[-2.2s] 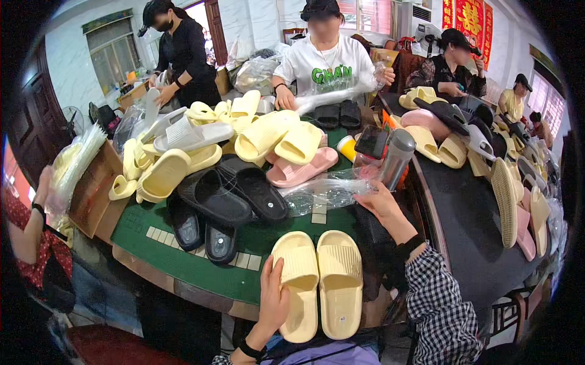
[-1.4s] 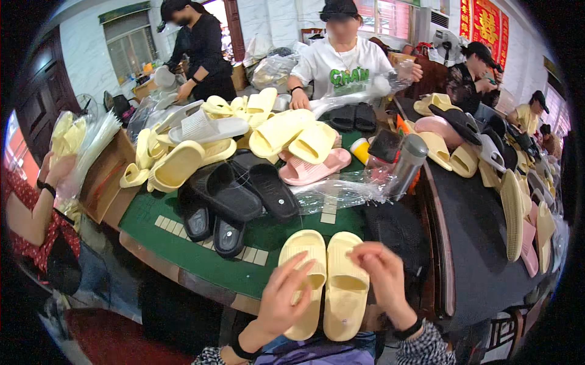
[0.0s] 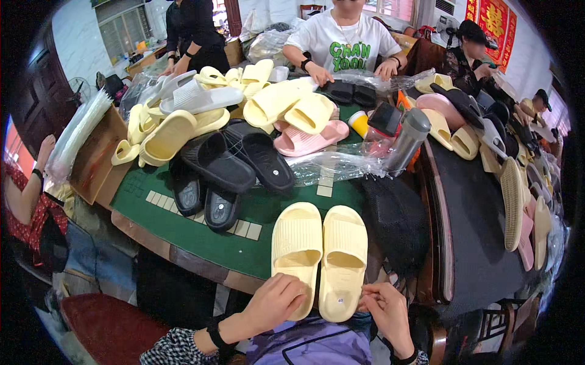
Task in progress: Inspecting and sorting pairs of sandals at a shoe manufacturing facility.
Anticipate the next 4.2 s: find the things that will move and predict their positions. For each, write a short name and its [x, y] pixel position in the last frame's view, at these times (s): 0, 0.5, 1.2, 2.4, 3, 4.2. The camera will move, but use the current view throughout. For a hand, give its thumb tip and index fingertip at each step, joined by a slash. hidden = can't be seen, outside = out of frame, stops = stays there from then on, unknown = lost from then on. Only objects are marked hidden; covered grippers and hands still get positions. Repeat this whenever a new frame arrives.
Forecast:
thin clear plastic tie: [334, 290] hidden hidden [329, 189] [328, 197] [324, 199]
left hand: [304, 301]/[302, 289] [327, 287]/[311, 253] [330, 265]/[312, 258] [315, 281]/[313, 257] [321, 208]/[323, 204] [316, 207]/[317, 202]
right hand: [367, 298]/[365, 291] [322, 274]/[335, 258] [342, 245]/[344, 241] [338, 188]/[333, 190] [334, 196]/[332, 186] [333, 201]/[328, 197]

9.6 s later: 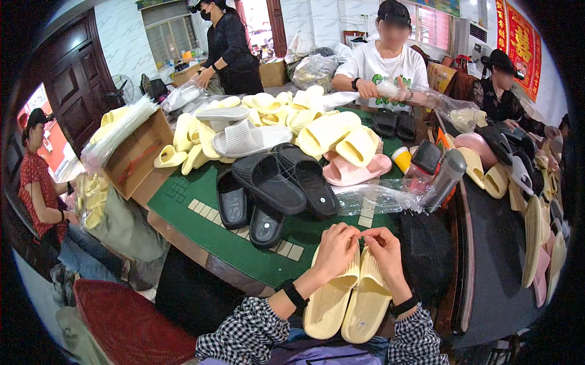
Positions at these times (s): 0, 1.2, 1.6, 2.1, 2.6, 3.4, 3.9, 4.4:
yellow slide sandal (left foot): [331, 286] [333, 276] [332, 275] [332, 272] [332, 273] [330, 273] [325, 277] [323, 272]
thin clear plastic tie: [361, 235] [385, 231] hidden hidden hidden hidden hidden hidden
yellow ribbed slide sandal: [532, 241] [532, 241] [532, 241] [532, 241] [535, 241] [514, 260] stops
black slide sandal: [495, 142] [495, 142] [495, 142] [495, 142] [495, 142] [495, 142] [495, 142] [505, 121]
left hand: [354, 240]/[357, 236] [351, 294]/[362, 276] [350, 320]/[358, 300] [348, 314]/[356, 294] [345, 314]/[352, 295] [348, 315]/[354, 295] [339, 323]/[350, 302] [333, 326]/[344, 307]
right hand: [367, 238]/[364, 235] [405, 219]/[397, 219] [509, 236]/[502, 232] unknown

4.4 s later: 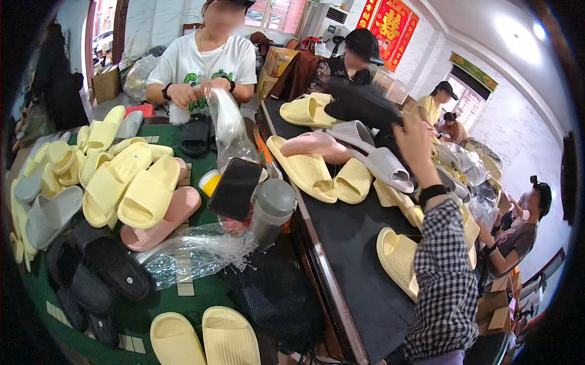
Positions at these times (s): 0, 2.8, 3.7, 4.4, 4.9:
yellow slide sandal (left foot): [178, 349] [134, 354] hidden hidden hidden
yellow slide sandal (right foot): [231, 344] [206, 350] [53, 317] stops
light gray slide sandal (right foot): [388, 169] [372, 211] [185, 357] [194, 325] [245, 295]
light gray slide sandal (left foot): [353, 136] [338, 320] outside [225, 359] outside
left hand: outside outside [96, 342]/[88, 331] outside/[248, 364] outside
right hand: [396, 127]/[403, 122] [356, 356]/[389, 315] outside/[211, 359] [209, 319]/[217, 309] [267, 308]/[272, 296]

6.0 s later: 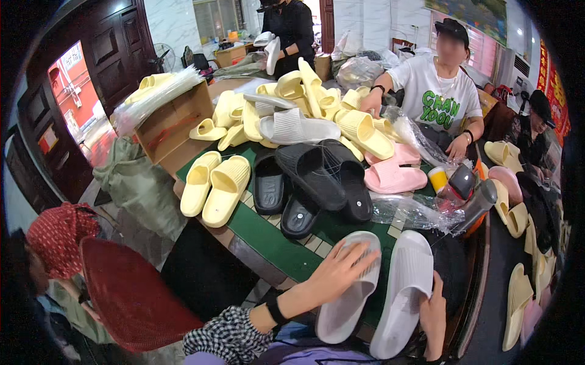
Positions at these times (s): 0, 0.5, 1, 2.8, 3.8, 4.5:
light gray slide sandal (right foot): [404, 292] [397, 298] [396, 304] stops
light gray slide sandal (left foot): [349, 286] [353, 288] [351, 282] [360, 287] [363, 286] [354, 289]
thin clear plastic tie: hidden hidden hidden [374, 327] [410, 252] [358, 242]
left hand: [354, 275]/[374, 249] [340, 283]/[338, 254] [355, 280]/[358, 249] [337, 350]/[333, 344] [367, 308]/[361, 304] [373, 302]/[368, 295]
right hand: [423, 297]/[434, 275] [412, 306]/[427, 283] [464, 283]/[454, 278] [410, 328]/[411, 315] [415, 254]/[418, 252] [368, 246]/[365, 241]

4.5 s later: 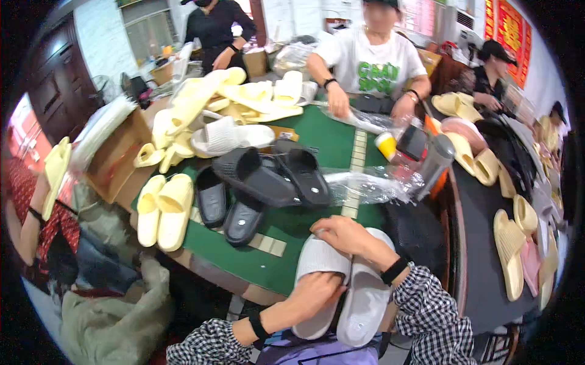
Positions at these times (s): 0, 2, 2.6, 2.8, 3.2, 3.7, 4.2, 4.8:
thin clear plastic tie: [313, 233] [374, 207] [365, 220] [363, 221] [361, 222] [361, 223] [363, 223] [363, 218]
left hand: [346, 289]/[338, 283] [360, 212]/[358, 212] [356, 225]/[357, 224] [356, 228]/[357, 226] [356, 227]/[357, 225] [356, 226]/[356, 224] [358, 227]/[358, 226] [344, 301]/[350, 287]
right hand: [324, 234]/[321, 230] [387, 212]/[385, 208] [376, 219]/[371, 217] [373, 219]/[369, 217] [369, 222]/[365, 220] [367, 224]/[364, 222] [365, 225]/[365, 225] [373, 217]/[374, 215]

